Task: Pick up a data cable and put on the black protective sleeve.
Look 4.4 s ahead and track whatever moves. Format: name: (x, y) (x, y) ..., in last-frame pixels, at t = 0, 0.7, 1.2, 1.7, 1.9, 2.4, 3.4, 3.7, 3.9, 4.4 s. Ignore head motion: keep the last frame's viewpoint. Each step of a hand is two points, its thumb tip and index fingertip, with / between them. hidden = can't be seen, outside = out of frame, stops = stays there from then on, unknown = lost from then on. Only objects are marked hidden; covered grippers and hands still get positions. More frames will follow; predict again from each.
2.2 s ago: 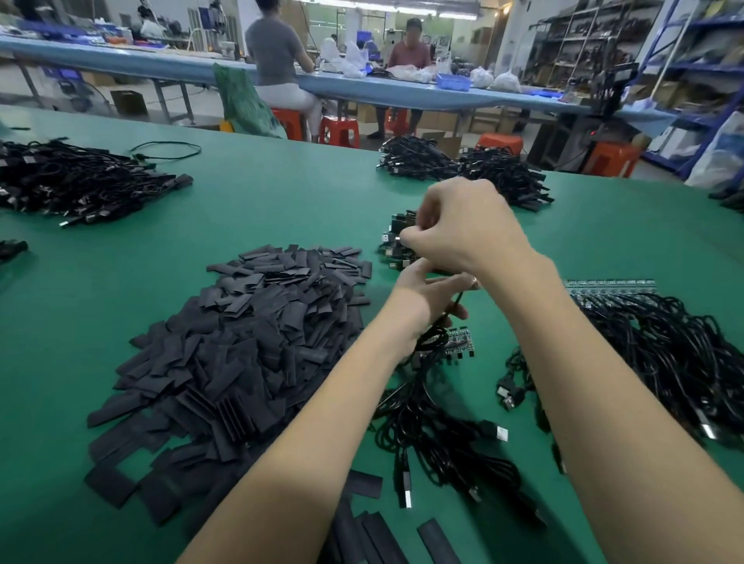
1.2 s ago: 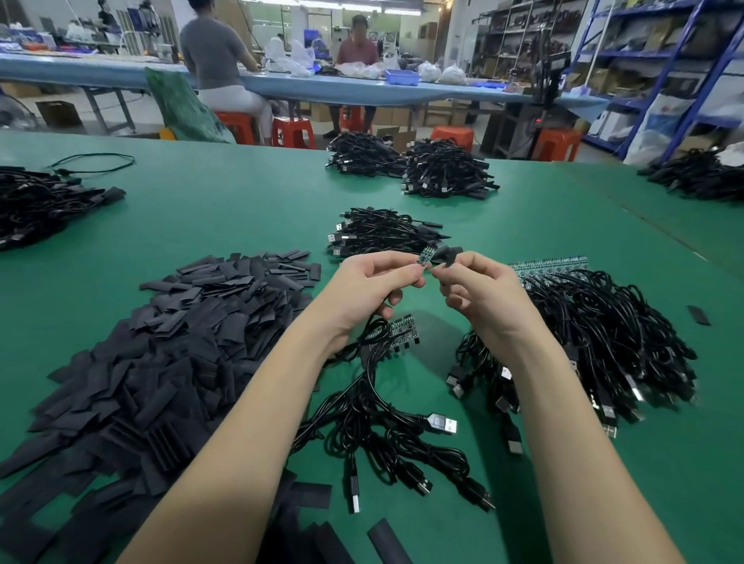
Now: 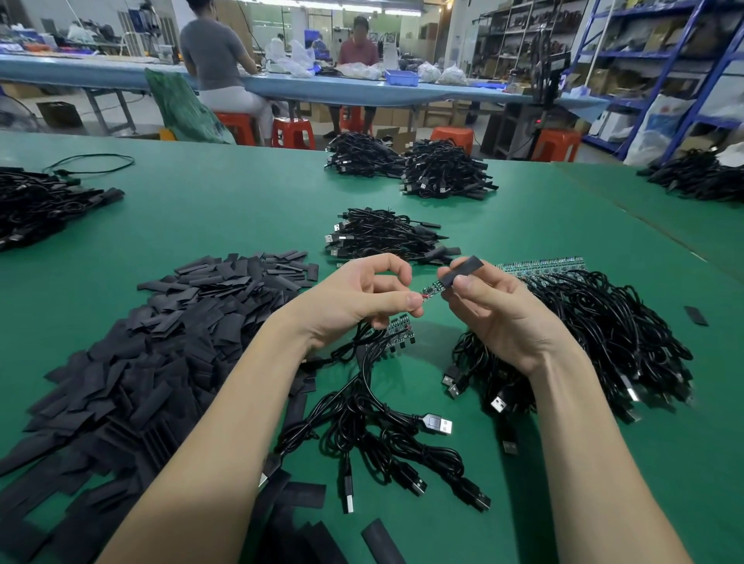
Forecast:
black USB cable with circuit board: (346, 347) (343, 351) (347, 345) (347, 343) (346, 344) (350, 344) (359, 340) stops
black protective sleeve: (462, 271) (447, 282) (449, 266) (446, 266) (444, 268) (436, 271) (427, 257) (425, 257) (432, 250) (432, 258)
left hand: (421, 300)/(410, 285) (410, 306)/(397, 291) (416, 296)/(408, 273) (413, 288)/(416, 279) (413, 290)/(416, 280) (416, 288)/(410, 277) (411, 279)/(404, 272) (411, 279)/(404, 272) (413, 279)/(405, 270) (417, 282)/(409, 274)
right hand: (454, 282)/(453, 266) (438, 301)/(438, 274) (442, 275)/(437, 263) (442, 270)/(436, 263) (440, 272)/(432, 263) (430, 278)/(422, 268) (419, 263)/(424, 237) (418, 266)/(423, 238) (425, 257)/(428, 231) (429, 258)/(430, 238)

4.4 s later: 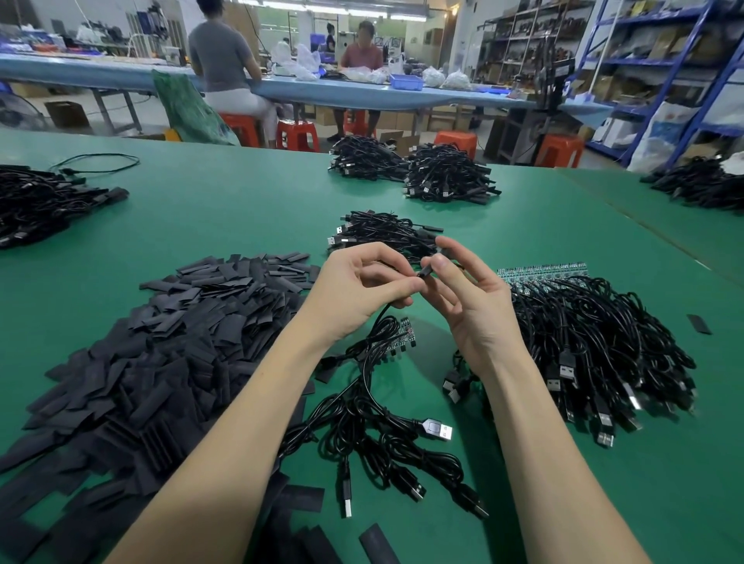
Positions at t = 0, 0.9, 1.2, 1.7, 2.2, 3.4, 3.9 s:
black USB cable with circuit board: (360, 345) (360, 346) (359, 347) (360, 347) (360, 347) (422, 230) (407, 229)
black protective sleeve: (435, 262) (431, 264) (431, 264) (431, 266) (432, 266) (474, 233) (439, 229)
left hand: (420, 286)/(412, 277) (419, 285)/(415, 272) (417, 287)/(415, 276) (418, 289)/(416, 277) (419, 288)/(414, 278) (401, 228)/(403, 220) (390, 247)/(392, 237)
right hand: (433, 262)/(433, 242) (422, 268)/(430, 237) (427, 266)/(430, 241) (429, 266)/(430, 244) (430, 266)/(431, 245) (453, 270)/(469, 268) (442, 281)/(445, 275)

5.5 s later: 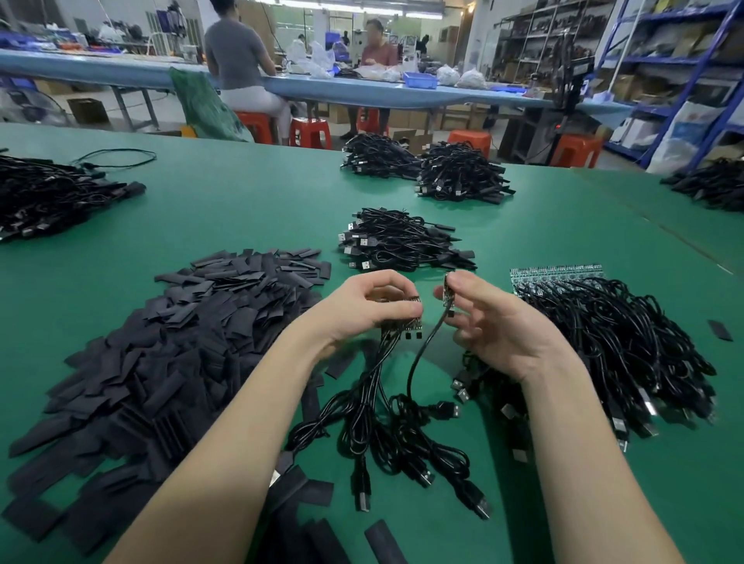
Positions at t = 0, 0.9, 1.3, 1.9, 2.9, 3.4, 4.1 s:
black USB cable with circuit board: (409, 384) (394, 376) (393, 374) (390, 370) (380, 376) (376, 373) (376, 372)
black protective sleeve: hidden hidden hidden hidden (461, 273) (448, 293) (438, 296)
left hand: (422, 308)/(418, 297) (401, 301)/(408, 300) unknown
right hand: (443, 280)/(448, 280) (335, 240)/(331, 246) (285, 297)/(294, 286) (384, 250)/(391, 253) (452, 280)/(455, 263) (442, 305)/(438, 285) (430, 314)/(431, 290)

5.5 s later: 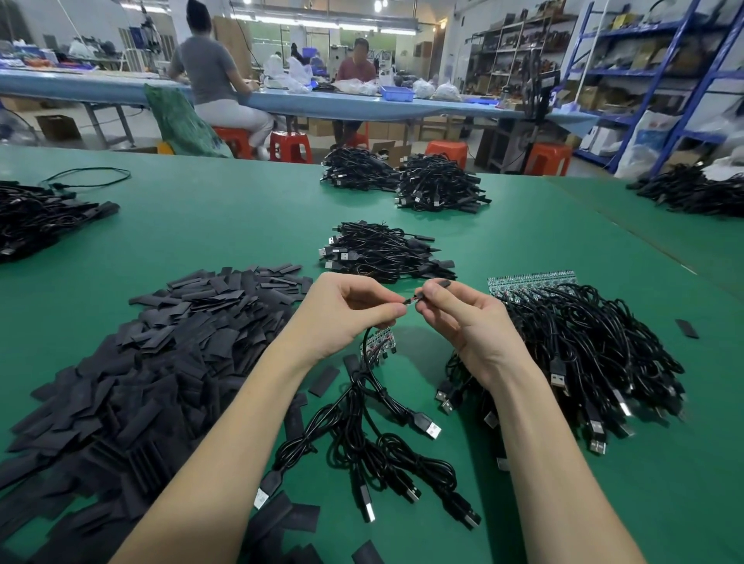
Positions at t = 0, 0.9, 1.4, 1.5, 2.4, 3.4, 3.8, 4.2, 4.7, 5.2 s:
bunch of black USB cables on a circuit strip: (355, 436) (355, 436) (355, 436) (355, 436) (355, 436) (355, 436) (355, 436) (355, 436) (357, 431) (368, 416)
black USB cable with circuit board: (372, 381) (373, 381) (374, 381) (373, 377) (374, 377) (390, 274) (410, 242) hidden hidden hidden
black protective sleeve: (435, 288) (411, 296) (406, 294) (411, 284) (412, 283) (456, 239) (429, 238) hidden hidden hidden
left hand: (404, 311)/(405, 303) (404, 309)/(405, 300) (407, 306)/(400, 297) (402, 300)/(399, 291) (403, 300)/(400, 292) (416, 235)/(417, 238) (410, 250)/(408, 242) (424, 266)/(420, 236) (357, 271)/(352, 275) (402, 309)/(397, 306)
right hand: (427, 288)/(423, 285) (414, 291)/(407, 291) (409, 289)/(402, 283) (410, 280)/(410, 263) (415, 278)/(415, 261) (485, 256)/(485, 260) (465, 265)/(462, 268) (450, 272)/(447, 272) (377, 314)/(386, 328) (394, 304)/(393, 304)

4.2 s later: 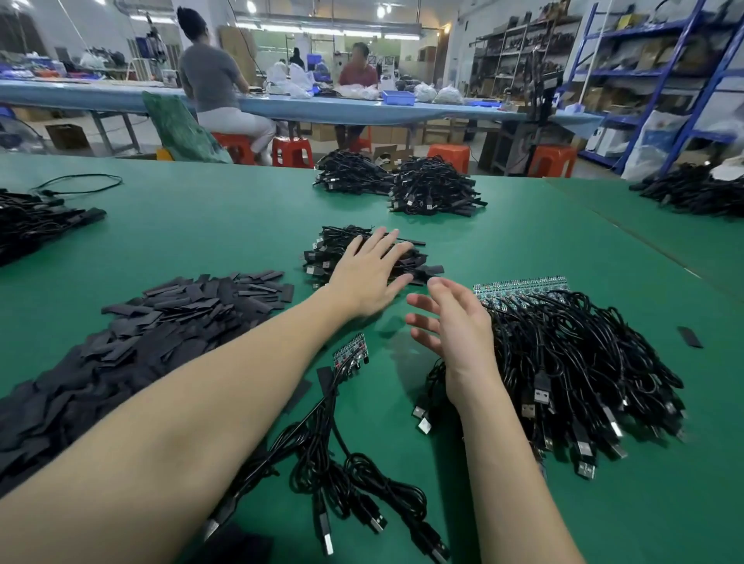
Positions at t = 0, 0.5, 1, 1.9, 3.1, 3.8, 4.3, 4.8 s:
bunch of black USB cables on a circuit strip: (320, 451) (321, 452) (327, 438) (331, 497) stops
black USB cable with circuit board: hidden hidden hidden (337, 401) (319, 380) (306, 399) stops
black protective sleeve: hidden hidden hidden hidden hidden (364, 316) (378, 289) (391, 278)
left hand: (409, 272)/(407, 240) (334, 278)/(329, 282) (377, 318)/(376, 314) (367, 321)/(358, 304) (322, 279)/(313, 278) (338, 300)/(333, 294) (351, 306)/(338, 299) (354, 309)/(341, 301)
right hand: (430, 279)/(428, 279) (354, 323)/(365, 338) (370, 313)/(371, 312) (371, 292)/(377, 288) (373, 376)/(386, 373) (362, 309)/(370, 308) (380, 281)/(386, 272) (385, 281)/(392, 267)

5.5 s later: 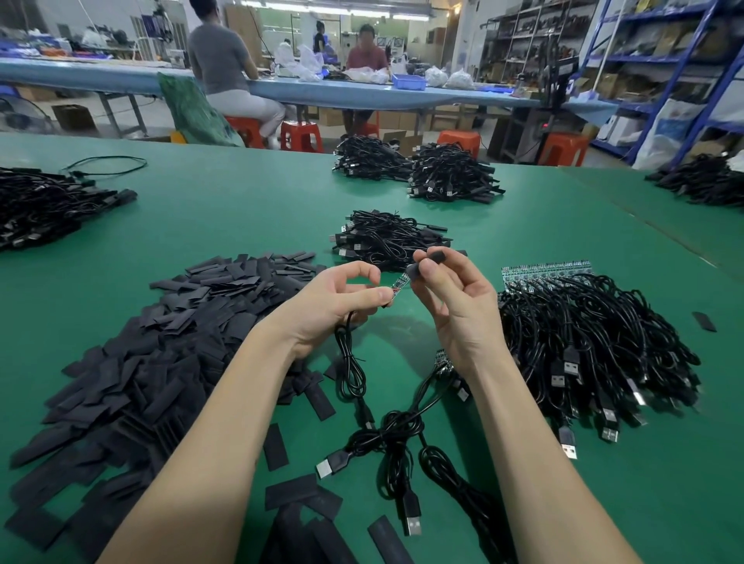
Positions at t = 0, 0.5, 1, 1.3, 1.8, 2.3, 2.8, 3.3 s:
black protective sleeve: (424, 264) (423, 281) (429, 284) (419, 295) (435, 279) stops
left hand: (393, 295)/(379, 285) (397, 312)/(376, 293) (398, 309)/(366, 295) (401, 310)/(369, 301) (410, 302)/(411, 288) (409, 304)/(411, 294) (410, 299)/(412, 290) (415, 299)/(405, 289)
right hand: (424, 268)/(429, 254) (419, 283)/(424, 269) (427, 287)/(430, 275) (416, 300)/(412, 280) (429, 280)/(428, 275) (427, 280)/(421, 282) stops

